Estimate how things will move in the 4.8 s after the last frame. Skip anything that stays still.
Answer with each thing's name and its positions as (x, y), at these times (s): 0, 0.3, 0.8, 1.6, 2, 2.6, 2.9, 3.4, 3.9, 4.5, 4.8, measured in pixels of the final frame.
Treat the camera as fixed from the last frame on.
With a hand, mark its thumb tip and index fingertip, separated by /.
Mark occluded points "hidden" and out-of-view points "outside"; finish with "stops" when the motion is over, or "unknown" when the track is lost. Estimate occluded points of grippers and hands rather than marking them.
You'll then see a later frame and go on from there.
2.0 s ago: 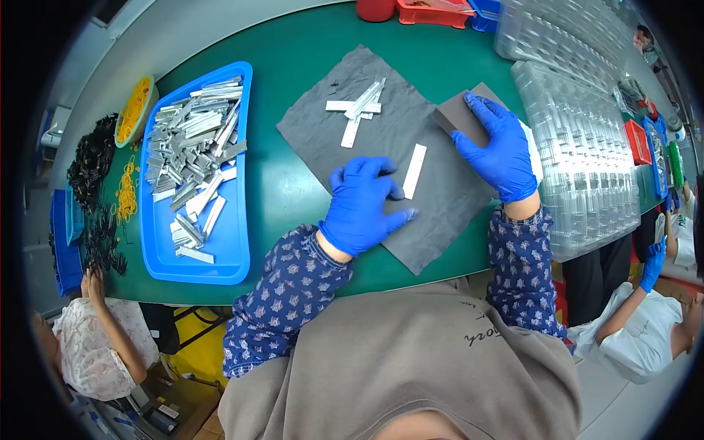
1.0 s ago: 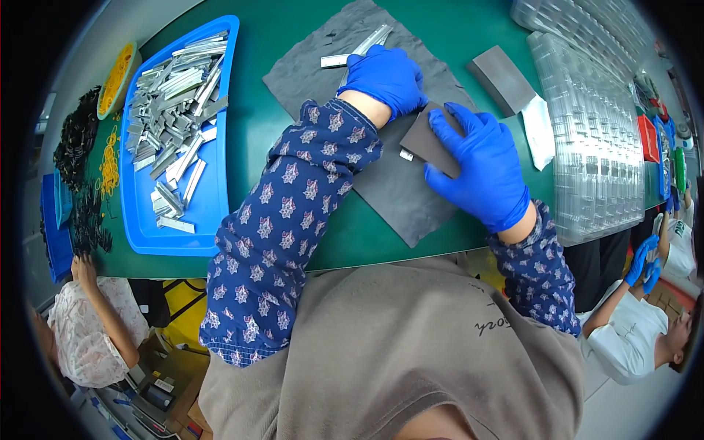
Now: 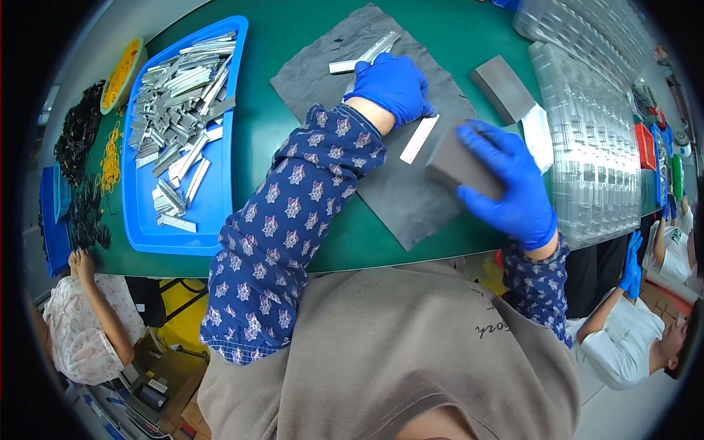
dark gray sanding block: (466, 163) (485, 149) (465, 128) (423, 141) (425, 131) (476, 85) (481, 88) (445, 104) (418, 121) (473, 93) (468, 93)
flat silver metal strip: (419, 140) (423, 128) (414, 131) (401, 156) (403, 145) (411, 131) (439, 124) (407, 132) (400, 139) (419, 133) (424, 142)
left hand: (429, 114)/(416, 95) (426, 149)/(413, 131) (402, 164)/(390, 157) (399, 163)/(389, 163) (398, 162)/(387, 165) (388, 137)/(402, 121) (422, 127)/(428, 117) (397, 149)/(383, 147) (401, 150)/(385, 149) (409, 161)/(394, 149) (401, 151)/(392, 144)
right hand: (466, 193)/(461, 137) (483, 171)/(487, 123) (460, 151)/(467, 101) (414, 155)/(420, 106) (418, 145)/(423, 96) (465, 98)/(484, 62) (468, 101)/(490, 64) (438, 118)/(456, 71) (412, 142)/(414, 95) (461, 104)/(477, 65) (458, 106)/(474, 66)

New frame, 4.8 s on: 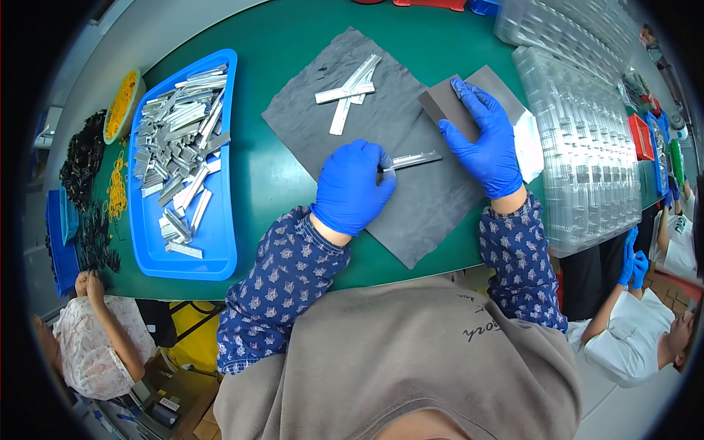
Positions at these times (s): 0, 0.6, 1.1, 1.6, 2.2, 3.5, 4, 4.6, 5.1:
dark gray sanding block: (452, 109) (411, 136) (445, 106) (449, 104) (458, 105) (453, 104) (453, 112) (447, 113) (444, 113)
flat silver metal strip: (412, 162) (389, 153) (398, 141) (398, 140) (394, 146) (394, 132) (358, 70) stops
flat silver metal strip: hidden hidden hidden hidden hidden hidden hidden (178, 216) (399, 150)
left hand: (391, 172)/(382, 167) (387, 166)/(375, 166) (387, 166)/(375, 171) (387, 167)/(375, 170) (397, 126)/(414, 118) (379, 155)/(367, 156) (218, 162)/(212, 141) (193, 204)/(186, 199) (397, 163)/(393, 147)
right hand: (444, 123)/(456, 81) (404, 156)/(403, 107) (436, 124)/(445, 78) (439, 116)/(445, 76) (450, 119)/(462, 78) (441, 116)/(449, 76) (448, 125)/(454, 84) (441, 127)/(447, 86) (438, 129)/(446, 86)

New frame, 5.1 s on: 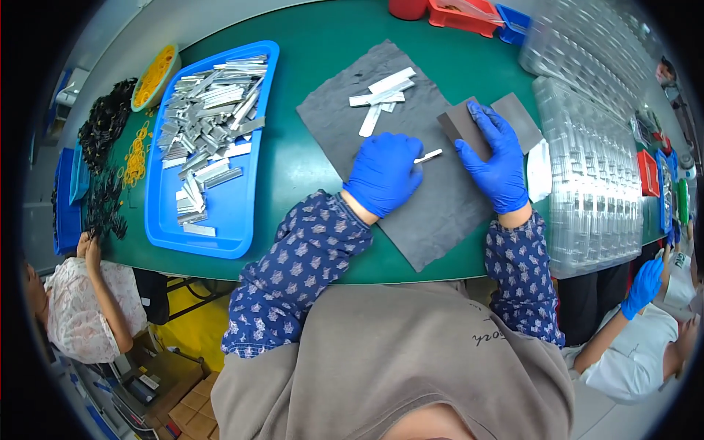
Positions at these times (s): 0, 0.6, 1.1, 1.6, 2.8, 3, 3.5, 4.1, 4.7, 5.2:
dark gray sanding block: (468, 130) (427, 157) (447, 129) (471, 120) (432, 148) (474, 124) (480, 122) (467, 128) (434, 151) (467, 125)
flat silver metal strip: (422, 158) (410, 170) (422, 157) (427, 153) (413, 166) (427, 154) (426, 156) (425, 155) (412, 166) (423, 152)
left hand: (419, 171)/(417, 156) (410, 175)/(401, 173) (411, 177)/(401, 177) (410, 178)/(400, 175) (414, 174)/(401, 171) (414, 174)/(402, 174) (414, 174)/(402, 170) stops
right hand: (460, 144)/(472, 105) (421, 172)/(423, 127) (438, 147)/(440, 106) (461, 132)/(469, 97) (433, 158)/(441, 114) (458, 138)/(466, 98) (467, 134)/(479, 99) (458, 144)/(470, 105) (431, 165)/(431, 124) (459, 137)/(465, 99)

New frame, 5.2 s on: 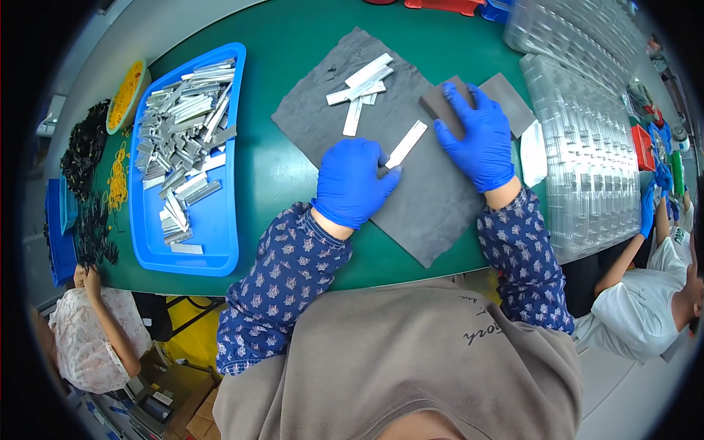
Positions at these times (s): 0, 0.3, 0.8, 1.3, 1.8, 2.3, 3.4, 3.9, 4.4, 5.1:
dark gray sanding block: (451, 110) (470, 112) (429, 158) (407, 181) (472, 143) (421, 151) (457, 117) (420, 154) (446, 126) (446, 119)
flat silver metal strip: (406, 144) (404, 145) (399, 143) (401, 140) (407, 141) (392, 161) (407, 148) (392, 166) (408, 150) (408, 145)
left hand: (397, 170)/(380, 165) (398, 141)/(382, 138) (418, 114)/(394, 103) (421, 115)/(395, 104) (394, 152)/(380, 142) (396, 171)/(382, 161) stops
right hand: (443, 123)/(447, 83) (463, 127)/(475, 87) (419, 182)/(417, 134) (411, 200)/(401, 153) (462, 169)/(461, 120) (423, 164)/(418, 121) (447, 135)/(451, 94) (421, 165)/(420, 122) (435, 140)/(435, 108) (440, 134)/(440, 106)

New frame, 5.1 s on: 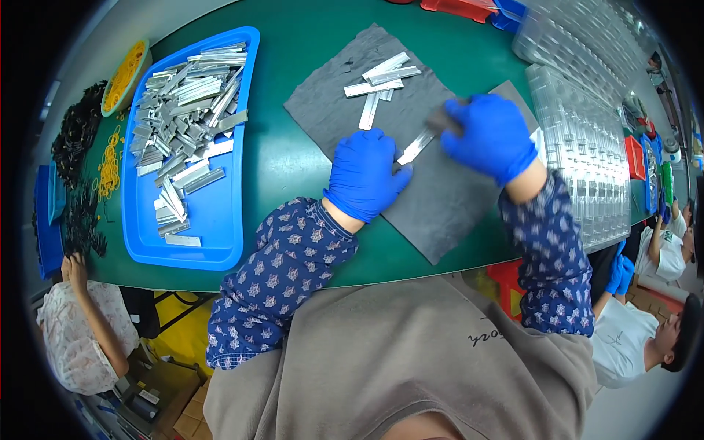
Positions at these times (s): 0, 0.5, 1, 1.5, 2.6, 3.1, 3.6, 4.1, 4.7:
dark gray sanding block: (455, 122) (479, 129) (437, 153) (424, 169) (409, 194) (399, 204) (392, 218) (400, 197) (412, 179)
flat silver metal strip: (417, 145) (418, 150) (401, 163) (391, 182) (409, 155) (399, 158) (402, 162) (410, 155) (388, 186)
left hand: (406, 170)/(392, 162) (404, 159)/(390, 152) (418, 110)/(406, 101) (416, 130)/(408, 118) (414, 144)/(406, 125) (407, 141)/(400, 125) (419, 146)/(407, 128) stops
right hand: (449, 137)/(449, 109) (471, 143)/(476, 103) (433, 174)/(434, 129) (421, 195)/(419, 149) (409, 219)/(404, 171) (403, 221)/(395, 174) (394, 244)/(378, 196) (401, 219)/(397, 170) (413, 207)/(404, 159)

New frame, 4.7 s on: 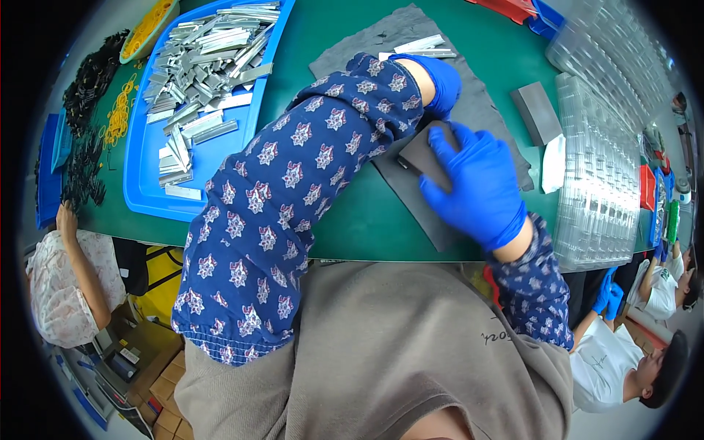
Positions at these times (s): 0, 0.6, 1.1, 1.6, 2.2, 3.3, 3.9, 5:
dark gray sanding block: (433, 158) (502, 173) (506, 155) (449, 143) (470, 123) (473, 122) (499, 118) (457, 148)
flat silver metal strip: (405, 164) (421, 145) (429, 133) (416, 149) (428, 136) hidden (432, 134) (419, 144)
left hand: (443, 126)/(434, 105) (434, 119)/(449, 120) (422, 158)/(409, 137) (419, 162)/(406, 147) (420, 163)/(408, 150) unknown
right hand: (430, 187)/(428, 136) (490, 198)/(503, 148) (497, 172)/(510, 129) (448, 157)/(452, 113) (462, 138)/(467, 95) (463, 138)/(466, 98) (491, 129)/(503, 93) (448, 166)/(460, 119)

